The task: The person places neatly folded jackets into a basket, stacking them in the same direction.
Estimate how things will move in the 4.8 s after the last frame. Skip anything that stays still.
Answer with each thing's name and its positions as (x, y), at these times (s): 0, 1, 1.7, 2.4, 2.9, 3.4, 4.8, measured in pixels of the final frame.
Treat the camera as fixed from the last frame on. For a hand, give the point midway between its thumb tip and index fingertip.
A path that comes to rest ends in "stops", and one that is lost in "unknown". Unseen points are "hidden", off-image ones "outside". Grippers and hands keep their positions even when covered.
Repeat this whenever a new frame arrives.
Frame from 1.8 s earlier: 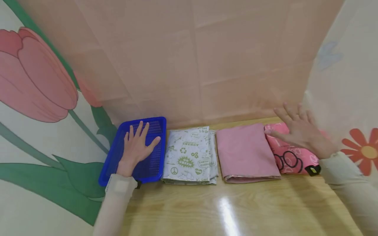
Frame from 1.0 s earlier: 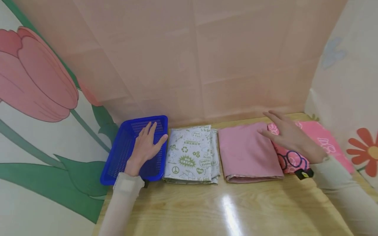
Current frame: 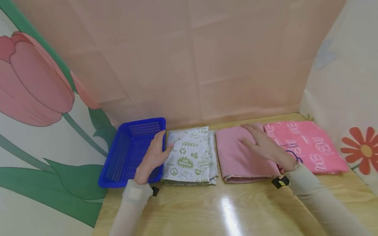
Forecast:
left hand: (175, 137) (186, 142) (188, 144) (187, 149) (183, 149) (182, 151) (188, 151)
right hand: (248, 132) (232, 142) (220, 146) (211, 151) (213, 149) stops

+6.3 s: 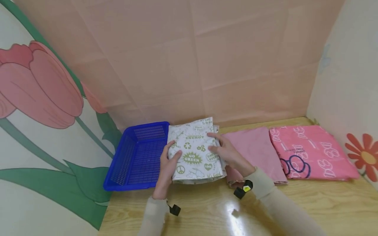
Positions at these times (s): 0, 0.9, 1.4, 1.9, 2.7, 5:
white folded jacket with green print: (194, 150) (182, 145) (174, 142) (164, 140) (150, 142) (136, 152)
left hand: (185, 146) (172, 139) (162, 136) (153, 136) (139, 137) (125, 146)
right hand: (215, 140) (204, 134) (195, 130) (186, 129) (172, 130) unknown

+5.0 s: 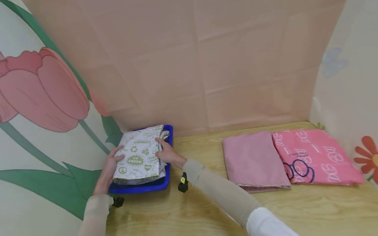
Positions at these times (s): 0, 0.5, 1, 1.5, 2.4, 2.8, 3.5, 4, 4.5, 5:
white folded jacket with green print: (140, 155) (141, 156) (142, 157) (146, 163) stops
left hand: (129, 149) (131, 151) (132, 152) (131, 152) (144, 146) (153, 145) (169, 145) (179, 148) (191, 150) (203, 154)

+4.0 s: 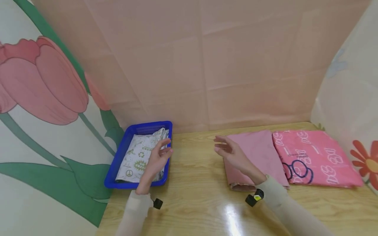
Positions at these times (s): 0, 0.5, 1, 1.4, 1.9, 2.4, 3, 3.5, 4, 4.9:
left hand: (179, 145) (190, 147) (202, 151) (209, 154) (219, 155) (228, 158) (235, 159) (236, 158) stops
right hand: (222, 142) (236, 144) (251, 146) (261, 148) (271, 150) (276, 153) (275, 153) (273, 154) (270, 153) (272, 150)

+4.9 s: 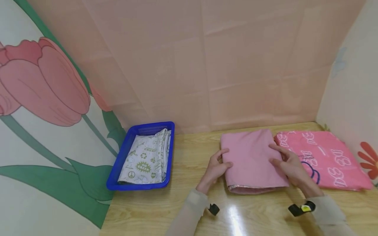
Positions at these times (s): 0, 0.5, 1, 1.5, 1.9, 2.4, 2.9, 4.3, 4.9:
plain light pink folded jacket: (252, 161) (248, 156) (239, 153) (227, 148) (217, 145) (204, 144) (190, 145) (161, 148) (149, 150)
left hand: (238, 157) (232, 153) (223, 149) (212, 145) (201, 142) (189, 140) (177, 142) (148, 144) (138, 147)
right hand: (276, 151) (272, 146) (263, 143) (252, 138) (241, 134) (228, 133) (215, 136) (186, 139) (173, 141)

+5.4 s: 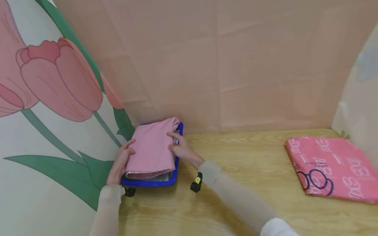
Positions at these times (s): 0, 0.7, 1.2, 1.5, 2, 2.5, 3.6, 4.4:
left hand: (142, 145) (139, 147) (140, 148) (141, 147) (142, 145) (144, 140) (165, 140) (183, 141)
right hand: (174, 140) (171, 144) (171, 146) (172, 147) (176, 148) (182, 146) (205, 140) (229, 137)

